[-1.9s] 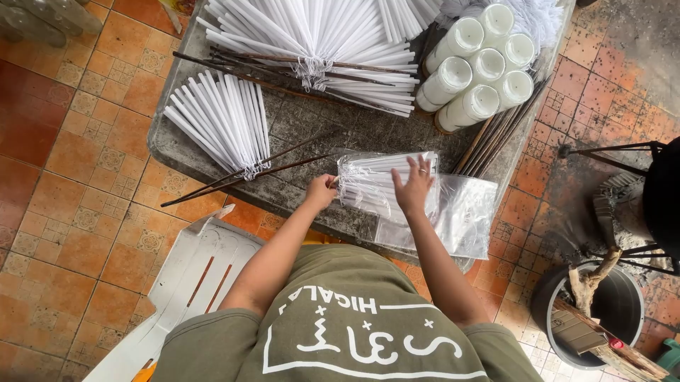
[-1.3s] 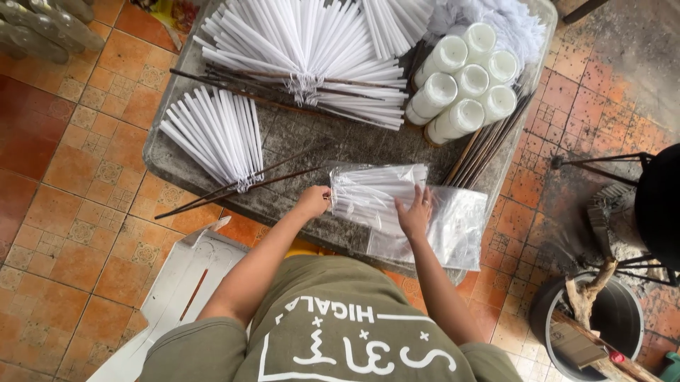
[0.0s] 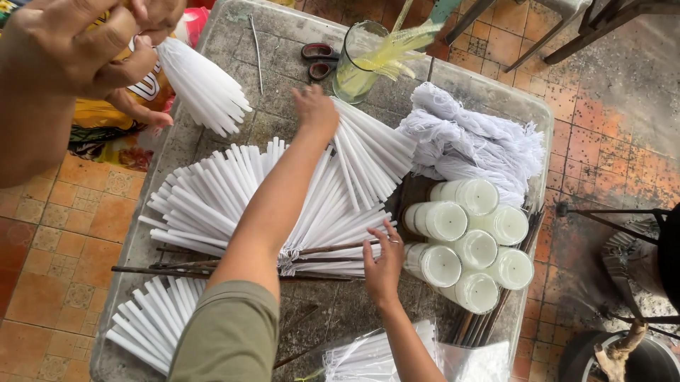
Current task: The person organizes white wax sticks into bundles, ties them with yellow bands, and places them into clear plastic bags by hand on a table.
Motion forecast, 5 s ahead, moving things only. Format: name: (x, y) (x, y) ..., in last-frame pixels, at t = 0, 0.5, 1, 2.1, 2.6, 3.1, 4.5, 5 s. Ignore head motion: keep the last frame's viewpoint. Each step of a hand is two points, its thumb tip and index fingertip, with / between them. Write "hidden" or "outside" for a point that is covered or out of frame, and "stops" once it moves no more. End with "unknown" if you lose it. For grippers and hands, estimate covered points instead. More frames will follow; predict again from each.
clear plastic bag: (379, 355) (379, 355) (379, 355) (379, 355) (390, 365) (403, 372) (402, 359) (400, 349)
white wax stick bundle with yellow tie: (370, 151) (384, 241) outside outside outside outside outside outside
left hand: (331, 110)/(323, 106) (449, 189)/(427, 192) outside outside outside outside outside outside
right hand: (364, 244)/(368, 231) (370, 290)/(388, 264) outside outside outside outside outside outside/(344, 374)

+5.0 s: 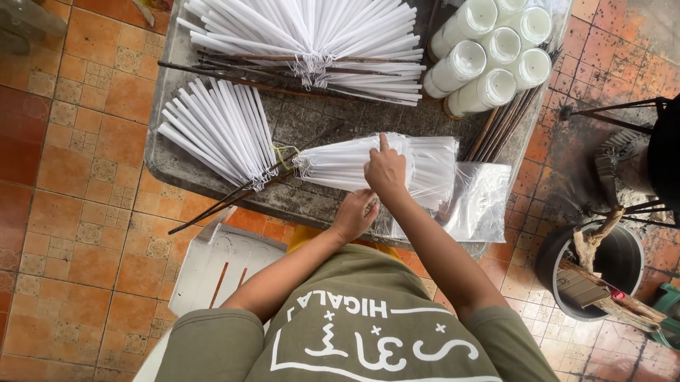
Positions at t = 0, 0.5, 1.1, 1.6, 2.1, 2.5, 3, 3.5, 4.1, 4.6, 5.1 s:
white wax stick bundle with yellow tie: (425, 170) (429, 175) (437, 193) (447, 217) (423, 220) (426, 232) (450, 222) (446, 232) (456, 250) (402, 224) (406, 204)
clear plastic bag: (414, 172) (414, 171) (384, 168) (397, 177) (393, 187) (399, 196) (402, 190) (408, 199) (417, 207) (378, 201) (390, 179)
white wax stick bundle with yellow tie: (351, 166) (356, 169) (385, 145) (391, 153) (387, 164) (387, 175) (391, 168) (402, 168) (414, 179) (373, 182) (387, 163)
left hand: (377, 206)/(381, 195) (292, 147)/(287, 149) (499, 184)/(496, 187) (408, 142)/(396, 125) (362, 175)/(356, 153) (357, 173)/(363, 154) (396, 172)/(380, 160) (415, 178)/(404, 181) (417, 191)/(405, 195) (347, 204)/(360, 153) (391, 191)/(376, 139)
right hand: (372, 164)/(373, 156) (396, 177)/(387, 155) (429, 196)/(428, 191) (420, 205)/(438, 172) (409, 185)/(420, 202) (435, 188)/(434, 219) (433, 184)/(439, 211) (434, 178)/(434, 206) (456, 186)/(445, 206) (388, 217)/(383, 179) (383, 210)/(394, 159)

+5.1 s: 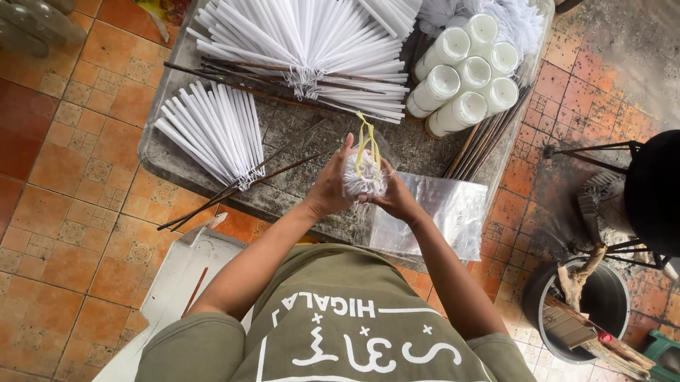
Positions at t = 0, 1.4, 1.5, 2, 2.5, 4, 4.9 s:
white wax stick bundle with yellow tie: (362, 180) (350, 185) (354, 185) (354, 188) (351, 190) (329, 185) (266, 199)
clear plastic bag: (362, 176) (355, 181) (356, 180) (355, 182) (355, 184) (329, 183) (268, 194)
white wax stick bundle with yellow tie: (363, 167) (361, 174) (359, 172) (357, 171) (356, 175) (329, 178) (272, 185)
left hand: (363, 189)/(349, 136) (346, 205)/(336, 171) (352, 209)/(339, 183) (347, 207)/(337, 208) (323, 195)/(316, 196) (382, 185)/(379, 163) (244, 191)/(245, 204)
right hand: (354, 205)/(368, 160) (354, 201)/(366, 156) (354, 203)/(367, 148) (371, 210)/(377, 197) (410, 207)/(420, 182) (367, 207)/(391, 159) (315, 186)/(302, 160)

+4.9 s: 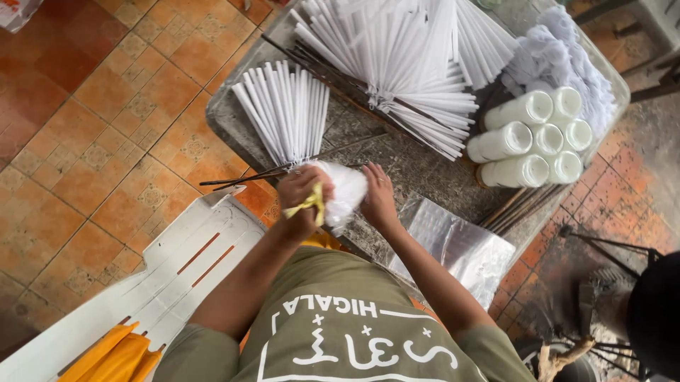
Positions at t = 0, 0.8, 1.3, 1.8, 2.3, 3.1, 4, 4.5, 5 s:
white wax stick bundle with yellow tie: (336, 197) (257, 199) (269, 93) (291, 107) stops
clear plastic bag: (338, 193) (258, 197) (269, 92) (292, 106) stops
white wax stick bundle with yellow tie: (342, 186) (264, 187) (276, 89) (299, 105) stops
small bunch of white wax sticks on two rods: (285, 109) (280, 85) (407, 95) (427, 139) (468, 221) (582, 131) (635, 145) outside (582, 120)
left hand: (337, 186)/(329, 198) (200, 175)/(220, 200) (303, 121)/(295, 124) (385, 161)/(383, 142) (543, 231)/(562, 205) (543, 165)/(547, 164) outside outside (554, 173)/(563, 165)
right hand: (367, 196)/(364, 168) (325, 109)/(330, 106) (439, 107)/(439, 111) (476, 165)/(485, 163) (554, 233)/(555, 222) (590, 170)/(599, 164) (656, 152)/outside outside (576, 168)/(629, 131)

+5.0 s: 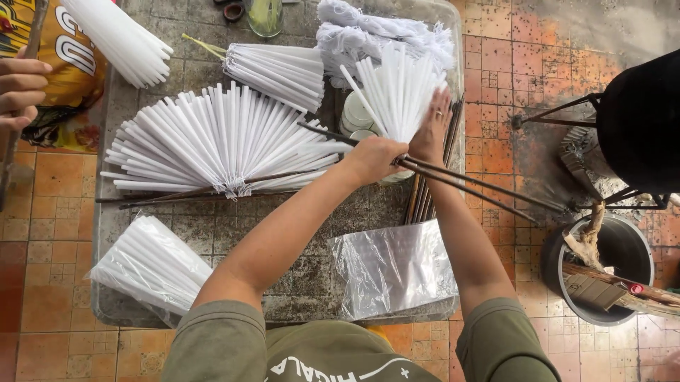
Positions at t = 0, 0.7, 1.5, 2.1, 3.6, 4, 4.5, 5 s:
small bunch of white wax sticks on two rods: (398, 95) (393, 98) (387, 100) (389, 98) (388, 116) (381, 213) stops
left hand: (402, 168)/(405, 155) (393, 175)/(393, 163) (367, 186)/(368, 179) (343, 180)/(340, 179) (401, 172)/(413, 166) (402, 371)/(406, 365) outside (336, 297)/(343, 290)
right hand: (426, 138)/(436, 87) (535, 137)/(518, 127) (364, 140)/(419, 107) (365, 142)/(418, 107) (401, 171)/(403, 154) (366, 273)/(361, 264) (342, 298)/(357, 269) (366, 299)/(376, 290)

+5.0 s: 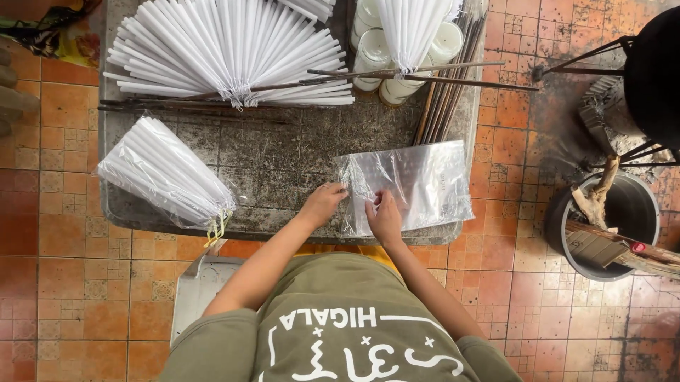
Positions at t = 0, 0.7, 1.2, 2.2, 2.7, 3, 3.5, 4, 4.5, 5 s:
clear plastic bag: (404, 188) (400, 189) (315, 182) (339, 170) (354, 168) (327, 187) (336, 151) (327, 149) (319, 175) (361, 204)
left hand: (337, 203)/(344, 197) (367, 192)/(352, 194) (329, 151)/(307, 161) (301, 145)/(288, 177) (330, 187)/(325, 181) (343, 188)/(327, 186) (309, 177)/(307, 175) (286, 166)/(286, 160) (324, 184)/(315, 154) (358, 234)/(362, 201)
right hand: (367, 205)/(377, 197) (349, 225)/(379, 189) (332, 160)/(332, 165) (379, 129)/(370, 158) (372, 144)/(389, 141) (333, 171)/(348, 175) (334, 176)/(330, 171) (364, 180)/(361, 143) (356, 227)/(322, 199) (399, 206)/(375, 195)

